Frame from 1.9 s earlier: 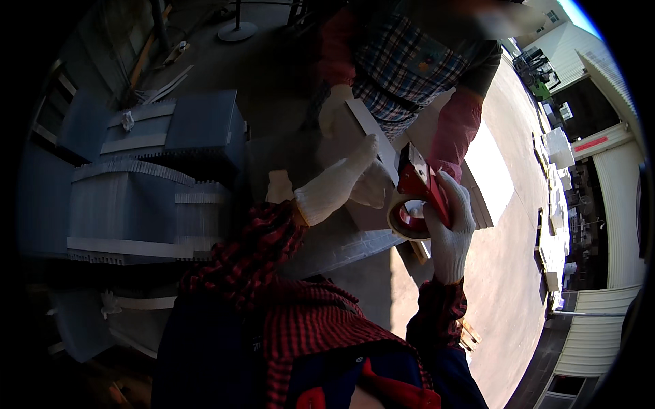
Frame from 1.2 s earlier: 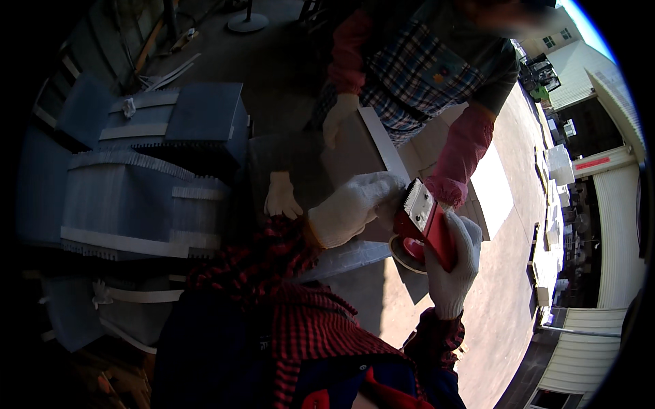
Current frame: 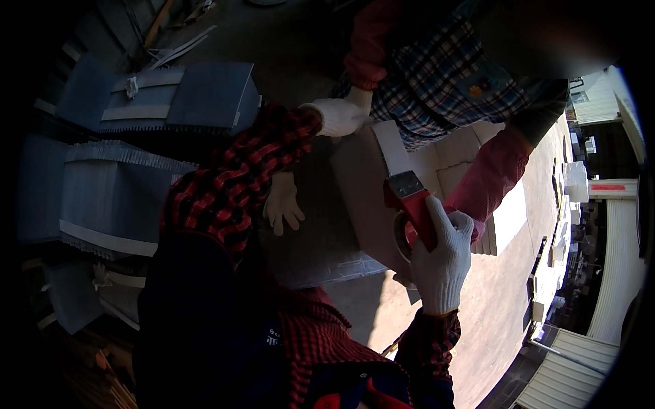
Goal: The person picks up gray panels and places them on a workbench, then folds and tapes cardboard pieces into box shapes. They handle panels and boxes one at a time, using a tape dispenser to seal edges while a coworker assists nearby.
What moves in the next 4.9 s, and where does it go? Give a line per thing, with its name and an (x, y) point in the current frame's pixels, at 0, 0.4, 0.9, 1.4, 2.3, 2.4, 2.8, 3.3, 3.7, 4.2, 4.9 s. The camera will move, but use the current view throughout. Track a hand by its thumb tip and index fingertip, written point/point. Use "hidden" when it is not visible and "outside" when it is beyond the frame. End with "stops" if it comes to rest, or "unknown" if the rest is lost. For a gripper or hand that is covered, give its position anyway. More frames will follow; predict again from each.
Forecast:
red tape dispenser: (411, 210) (402, 214) (403, 216) (408, 235) (429, 338) (424, 328) (375, 334) (345, 308) (320, 285) (289, 255) (289, 255)
flat white cardboard box: (377, 194) (377, 194) (377, 194) (377, 216) (404, 234) (408, 237) (408, 230) (400, 211) (406, 211) (383, 179) (400, 182)
left hand: (362, 119)/(365, 121) (329, 139)/(329, 129) (318, 185)/(329, 168) (362, 160)/(409, 153) (380, 254)/(424, 234) (384, 263)/(424, 237) (414, 252)/(430, 247) (397, 256)/(410, 259) (395, 246)/(413, 239) (328, 221)/(314, 206) (323, 214)/(305, 216)
right hand: (419, 231)/(435, 200) (415, 225)/(433, 192) (415, 225)/(429, 191) (408, 228)/(423, 194) (405, 322)/(419, 306) (403, 312)/(414, 295) (364, 307)/(368, 303) (285, 242)/(291, 231) (430, 250)/(449, 234) (378, 212)/(410, 180) (411, 195)/(408, 174)

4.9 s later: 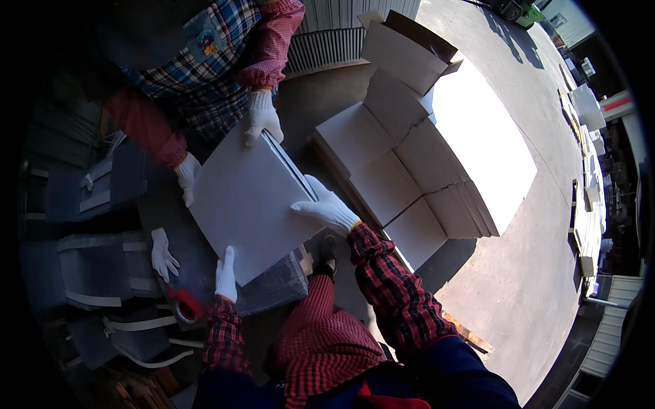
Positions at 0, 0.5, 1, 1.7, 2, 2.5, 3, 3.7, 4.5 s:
flat white cardboard box: (251, 202) (248, 218) (292, 216) (352, 211) (351, 203) (350, 202) (369, 190) (372, 183) (372, 183)
left hand: (228, 250)/(228, 253) (196, 255)/(206, 256) (242, 259)/(248, 260) (328, 229)/(335, 233) (332, 216)/(337, 221) (332, 216)/(336, 220) (354, 202)/(353, 207) (342, 267)/(329, 268) (293, 374)/(287, 371)
right hand: (292, 206)/(303, 178) (305, 206)/(298, 192) (360, 211)/(353, 201) (396, 204)/(394, 203) (395, 198)/(400, 195) (370, 231)/(366, 237) (385, 220)/(384, 217) (420, 261)/(414, 265) (332, 287)/(328, 286)

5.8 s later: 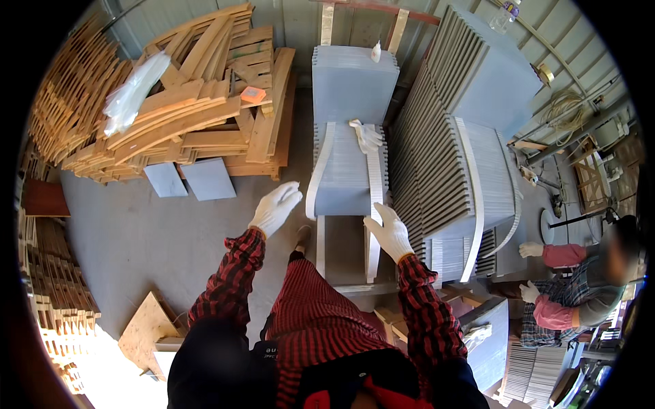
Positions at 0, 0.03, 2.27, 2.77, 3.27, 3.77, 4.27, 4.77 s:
red tape dispenser: (453, 364) (453, 364) (453, 364) (453, 364) (453, 364) (437, 377) (430, 405) (437, 407)
gray square panel: (344, 201) (344, 201) (350, 321) (360, 317) (359, 314) (363, 324) (373, 318) (387, 330)
left hand: (298, 197)/(294, 186) (299, 178)/(295, 169) (319, 273)/(329, 274) (381, 292)/(372, 295) (387, 286)/(373, 288) (396, 290)/(379, 292) (406, 299)/(387, 298) (411, 319)/(400, 318)
right hand: (367, 221)/(378, 205) (365, 211)/(377, 196) (396, 316)/(396, 330) (411, 359)/(415, 361) (434, 375)/(439, 376) (430, 385)/(429, 387) outside/(433, 407) outside/(447, 407)

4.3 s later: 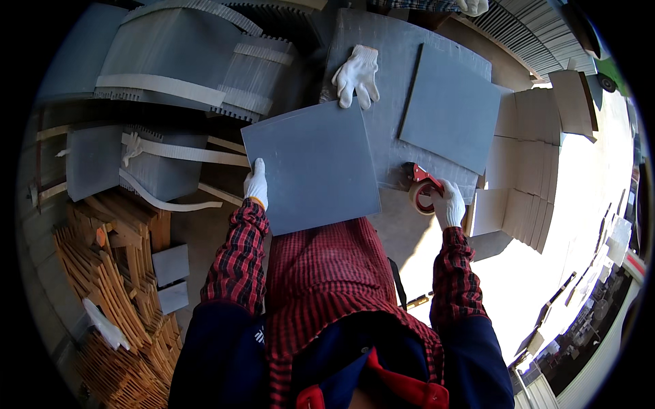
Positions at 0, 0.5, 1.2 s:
red tape dispenser: (425, 189) (436, 182) hidden
gray square panel: (312, 167) (330, 163) (334, 165)
loose white work glove: (357, 77) (357, 77) (368, 54)
left hand: (258, 159)/(263, 168) (276, 167)/(284, 168) (290, 211)/(292, 205)
right hand: (435, 191)/(438, 182) (449, 181)/(454, 165) (356, 61)/(352, 51)

